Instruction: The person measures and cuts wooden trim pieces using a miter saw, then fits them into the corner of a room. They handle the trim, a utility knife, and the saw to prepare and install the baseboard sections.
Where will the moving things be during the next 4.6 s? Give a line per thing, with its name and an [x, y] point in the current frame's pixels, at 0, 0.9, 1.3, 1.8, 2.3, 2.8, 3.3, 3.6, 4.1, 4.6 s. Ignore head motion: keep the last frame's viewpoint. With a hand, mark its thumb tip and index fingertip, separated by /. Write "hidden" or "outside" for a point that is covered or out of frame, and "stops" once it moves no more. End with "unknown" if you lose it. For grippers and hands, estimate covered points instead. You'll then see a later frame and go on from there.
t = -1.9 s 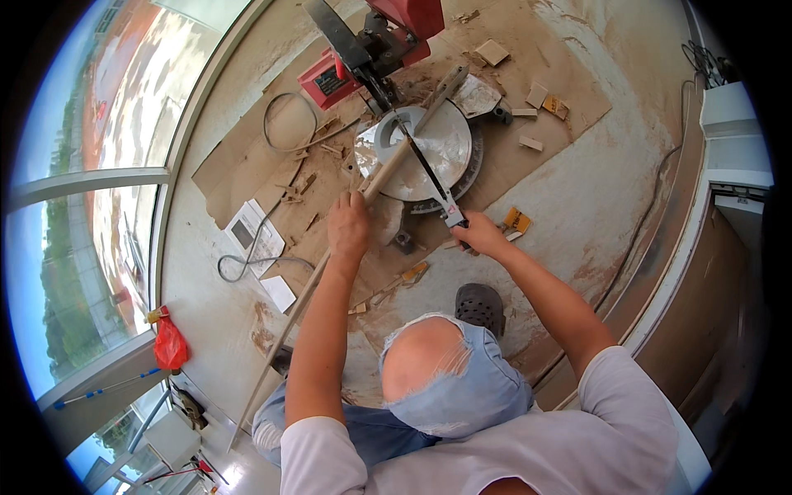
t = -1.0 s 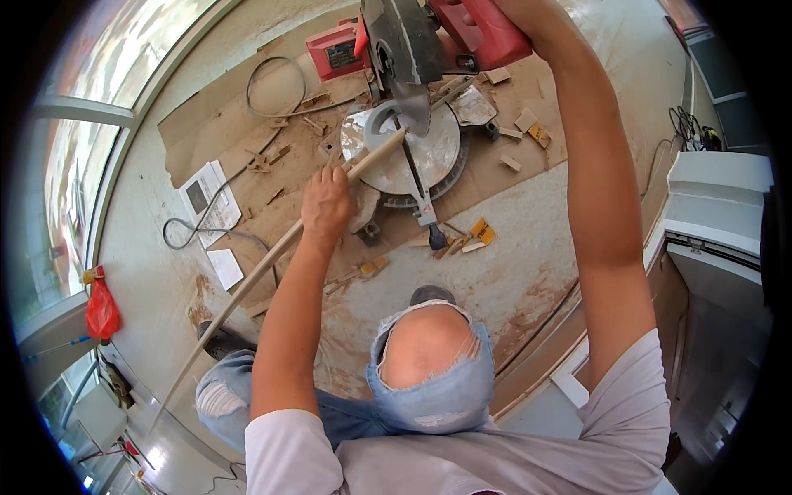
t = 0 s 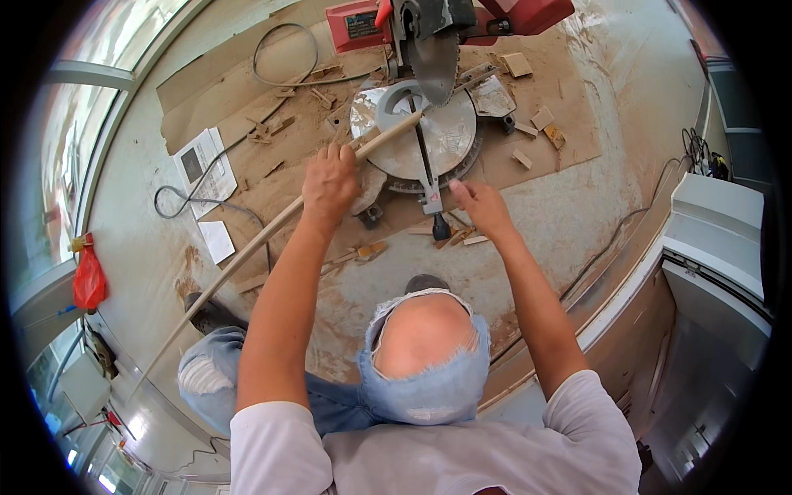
long light-wood baseboard: [298, 204] [297, 202] [296, 204] [293, 208] [297, 205] [301, 204] [301, 203] [301, 201] [277, 223] [194, 269]
red miter saw: [427, 52] [424, 50] [430, 43] [429, 51] [440, 65] [439, 85] [440, 110] [438, 122] [433, 40] [423, 36]
left hand: [356, 167]/[347, 160] [354, 166]/[345, 160] [354, 165]/[346, 159] [351, 167]/[343, 161] [354, 166]/[347, 160] [354, 165]/[350, 158] [353, 162]/[352, 159] [355, 163]/[352, 158] [335, 179]/[327, 168] [218, 276]/[204, 249]
right hand: [458, 175]/[463, 192] [413, 197]/[410, 220] [511, 125]/[491, 137] outside outside [543, 22]/[546, 25] [537, 139]/[547, 118] [512, 179]/[531, 158] outside outside

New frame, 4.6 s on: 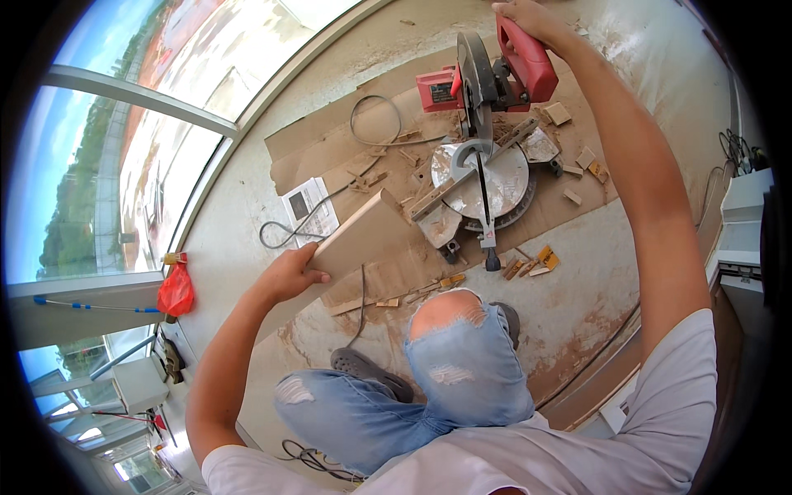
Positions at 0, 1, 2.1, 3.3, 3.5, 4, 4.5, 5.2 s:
long light-wood baseboard: [309, 270] [91, 451] hidden hidden hidden hidden hidden hidden
red miter saw: [479, 101] [476, 123] [476, 123] hidden hidden hidden hidden hidden
left hand: [329, 277]/[319, 257] [102, 469]/[99, 430] outside unknown

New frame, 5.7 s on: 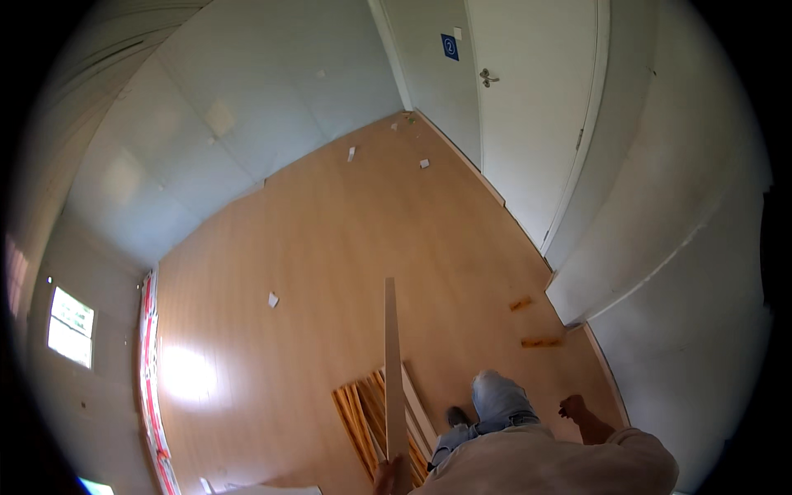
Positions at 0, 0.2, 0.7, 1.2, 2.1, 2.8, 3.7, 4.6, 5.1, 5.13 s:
long light-wood baseboard: [397, 433] [379, 387] [370, 276] [333, 190] [327, 119] [326, 120] [366, 134] stops
left hand: [398, 453]/[399, 461] [379, 402]/[372, 413] [366, 291]/[362, 302] [333, 194]/[327, 202] [323, 124]/[320, 125] [314, 123]/[313, 123] [321, 162]/[318, 162] [321, 154]/[321, 154] stops
right hand: [557, 403]/[557, 408] [532, 386]/[533, 390] [477, 212]/[478, 218] [441, 201]/[441, 207] [402, 106]/[402, 109] [397, 106]/[398, 108] [388, 117]/[396, 120] stops

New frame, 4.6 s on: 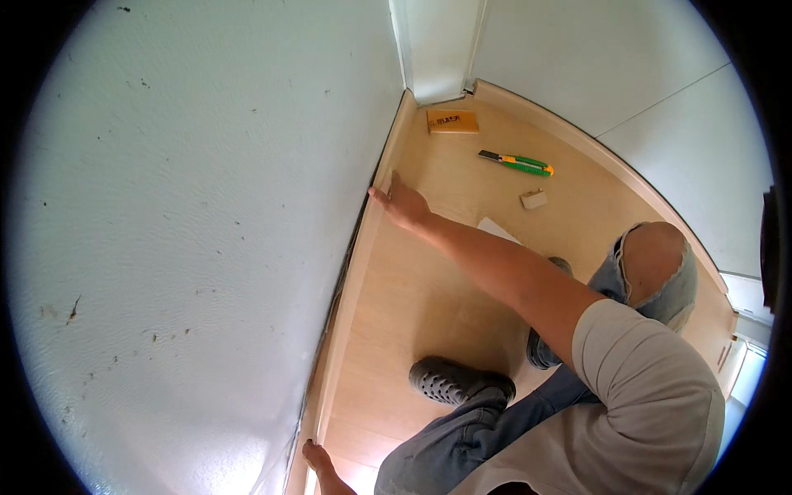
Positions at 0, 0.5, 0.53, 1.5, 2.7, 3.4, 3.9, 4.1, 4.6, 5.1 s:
long light-wood baseboard: [343, 316] [333, 311] [332, 311] [328, 323] [332, 286] [331, 293] [329, 296] [339, 272] stops
short baseboard piece with orange back: [453, 121] [453, 121] [453, 121] [453, 121] [442, 124] [427, 105] [426, 106] [424, 104] [418, 114] [418, 114]
tiny wooden trim piece: [533, 199] [533, 199] [533, 199] [533, 199] [533, 199] [533, 199] [533, 199] [533, 199] [521, 196] [486, 148]
left hand: [314, 446]/[308, 439] [302, 439]/[299, 439] [302, 439]/[299, 439] [305, 395]/[311, 397] [325, 304]/[331, 319] [322, 311]/[339, 311] [323, 312]/[342, 311] [357, 268]/[368, 270] [459, 178]/[453, 175] [477, 174]/[469, 174]
right hand: [371, 190]/[399, 171] [366, 189]/[392, 170] [366, 188]/[392, 169] [367, 188]/[389, 164] [469, 133]/[460, 114] [440, 103]/[446, 112] [435, 104]/[445, 107] [438, 104]/[448, 107] [529, 203]/[529, 192] [494, 166]/[491, 161]

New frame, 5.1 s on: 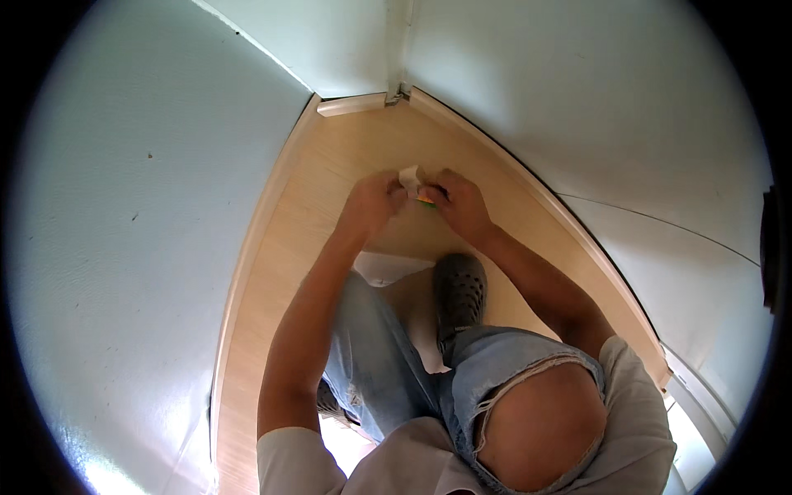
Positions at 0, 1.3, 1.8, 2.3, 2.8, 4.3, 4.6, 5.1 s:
tiny wooden trim piece: [412, 181] [397, 92] stops
medium-length light-wood baseboard: [563, 210] [555, 201] stops
left hand: [403, 196]/[395, 191] [396, 108]/[392, 113] [395, 110]/[390, 114] [395, 111]/[392, 114] [391, 107]/[388, 112] [394, 110]/[390, 107] stops
right hand: [427, 192]/[426, 183] [539, 193]/[549, 192] [534, 190]/[545, 189] stops

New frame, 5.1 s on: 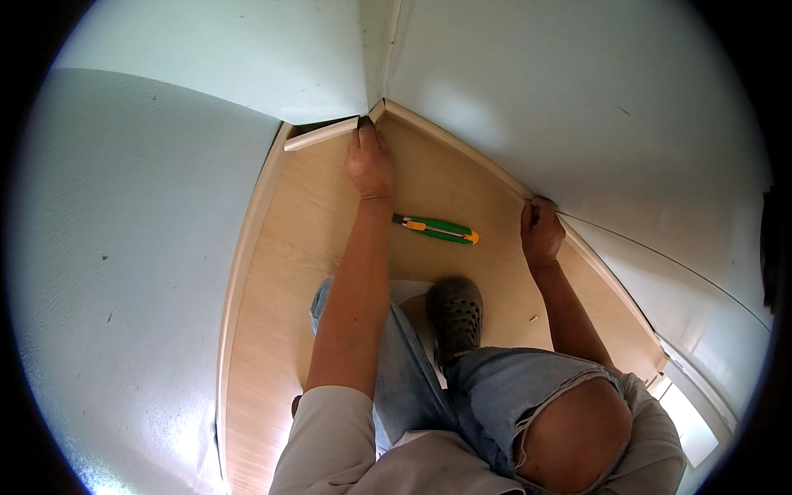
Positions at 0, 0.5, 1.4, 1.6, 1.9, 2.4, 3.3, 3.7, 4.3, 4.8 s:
tiny wooden trim piece: [376, 111] [374, 110] [377, 112] [377, 113] [376, 114] [377, 113] [377, 110] [367, 106] [345, 142] [373, 189]
medium-length light-wood baseboard: [549, 215] [547, 216] [547, 216] [547, 216] [547, 216] [547, 216] [547, 216] [555, 226] [575, 261] [567, 248]
thin marking pencil: hidden hidden [406, 126] [399, 119] [398, 119] [398, 120] [490, 234] hidden hidden hidden
left hand: [375, 129]/[369, 121] [374, 127]/[366, 121] [381, 126]/[371, 126] [383, 129]/[370, 123] [381, 130]/[370, 123] [381, 130]/[372, 124] [379, 124]/[371, 123] [372, 124]/[360, 117] [348, 151]/[342, 149] [354, 197]/[337, 201]
right hand: [527, 203]/[534, 203] [509, 205]/[512, 194] [400, 132]/[403, 117] [396, 125]/[400, 112] [397, 123]/[399, 113] [398, 126]/[404, 119] [474, 228]/[476, 225] [536, 234]/[537, 231] [573, 272]/[583, 264] [581, 264]/[588, 261]

